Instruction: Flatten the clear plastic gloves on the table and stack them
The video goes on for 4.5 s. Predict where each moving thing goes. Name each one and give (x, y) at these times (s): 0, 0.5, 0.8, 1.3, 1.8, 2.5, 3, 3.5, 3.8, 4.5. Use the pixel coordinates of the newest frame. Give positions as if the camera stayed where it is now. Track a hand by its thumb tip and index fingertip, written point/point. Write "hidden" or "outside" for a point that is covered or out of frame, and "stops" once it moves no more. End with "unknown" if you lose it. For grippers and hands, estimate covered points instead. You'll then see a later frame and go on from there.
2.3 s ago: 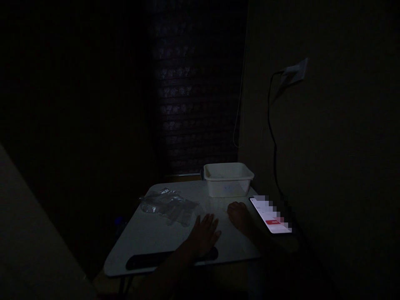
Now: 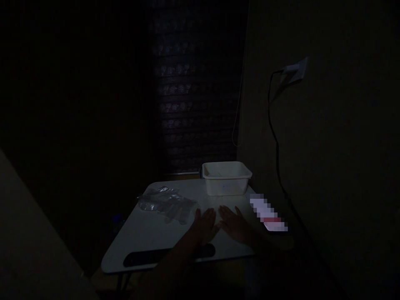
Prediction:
left hand: (221, 226)/(218, 214) (204, 221)/(205, 220) (210, 218)/(211, 216) (213, 218)/(213, 217) (214, 218)/(214, 218) (214, 217)/(214, 212) (210, 215)/(210, 210) (215, 220)/(216, 211) (217, 220)/(217, 209) (221, 220)/(221, 213)
right hand: (221, 223)/(216, 212) (224, 217)/(219, 208) (219, 210)/(216, 202) (220, 208)/(219, 199) (216, 209)/(219, 202) (216, 210)/(218, 204) (230, 205)/(226, 197) (225, 211)/(225, 202) (223, 210)/(224, 201) (217, 212)/(217, 203)

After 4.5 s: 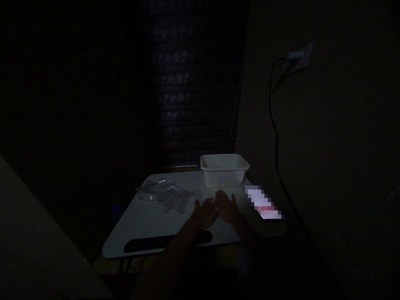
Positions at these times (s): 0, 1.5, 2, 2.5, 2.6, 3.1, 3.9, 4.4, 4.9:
left hand: (218, 209)/(218, 202) (218, 211)/(214, 202) (216, 210)/(213, 201) (216, 212)/(215, 202) (218, 211)/(216, 202) (219, 212)/(216, 205) (216, 213)/(215, 204) (216, 212)/(213, 212) (214, 211)/(213, 206)
right hand: (214, 201)/(214, 194) (218, 201)/(217, 195) (226, 198)/(224, 192) (217, 202)/(213, 197) (217, 201)/(214, 196) (220, 201)/(212, 196) (218, 201)/(210, 195) stops

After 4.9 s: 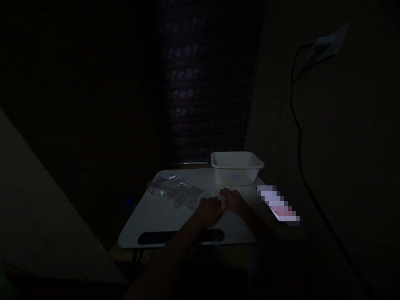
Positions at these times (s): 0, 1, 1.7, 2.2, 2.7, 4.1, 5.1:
left hand: (225, 209)/(223, 204) (229, 212)/(226, 205) (231, 213)/(226, 208) stops

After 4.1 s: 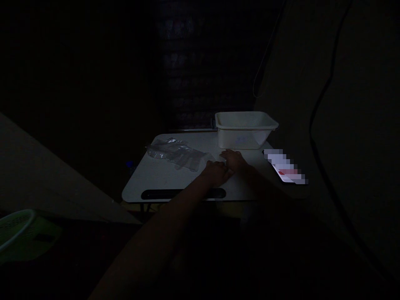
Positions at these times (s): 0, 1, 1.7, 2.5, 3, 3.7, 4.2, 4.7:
left hand: (234, 173)/(229, 172) (235, 174)/(227, 173) (236, 174)/(227, 174) (236, 174)/(227, 173) (233, 173)/(229, 170) (211, 207)/(219, 179) (220, 197)/(228, 188) (224, 201)/(233, 187)
right hand: (225, 160)/(219, 157) (227, 160)/(220, 158) (238, 162)/(230, 159) (245, 163)/(236, 159) (247, 159)/(238, 155) (247, 163)/(237, 159) (245, 165)/(236, 160) (239, 165)/(231, 160)

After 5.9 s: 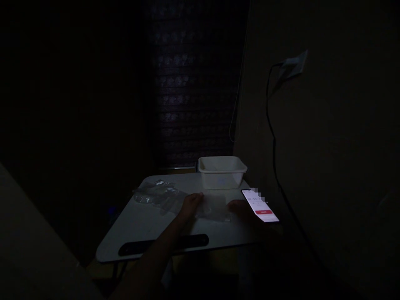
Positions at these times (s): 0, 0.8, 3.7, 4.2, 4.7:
clear plastic glove: (214, 208) (210, 214) (209, 211) stops
left hand: (203, 193)/(203, 202) (194, 211)/(191, 216) (200, 214)/(197, 203) (201, 219)/(200, 207) (200, 215)/(200, 203)

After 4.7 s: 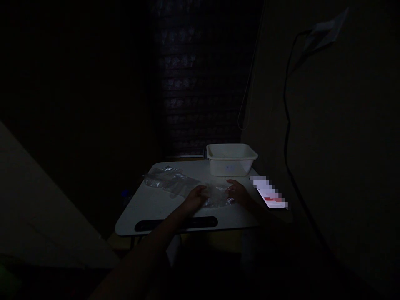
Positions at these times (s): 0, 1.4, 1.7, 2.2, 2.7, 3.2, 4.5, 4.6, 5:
left hand: (208, 199)/(207, 189) (211, 198)/(209, 188) (214, 202)/(210, 190) (204, 202)/(204, 190) (207, 195)/(206, 185) (220, 200)/(214, 189) (219, 198)/(213, 188) (219, 198)/(212, 187) (216, 195)/(208, 186)
right hand: (228, 192)/(226, 183) (231, 194)/(226, 181) (229, 193)/(223, 182) (231, 194)/(225, 183) (234, 189)/(229, 183) (216, 197)/(213, 190) (218, 196)/(216, 188) (220, 195)/(218, 187) (228, 193)/(226, 185)

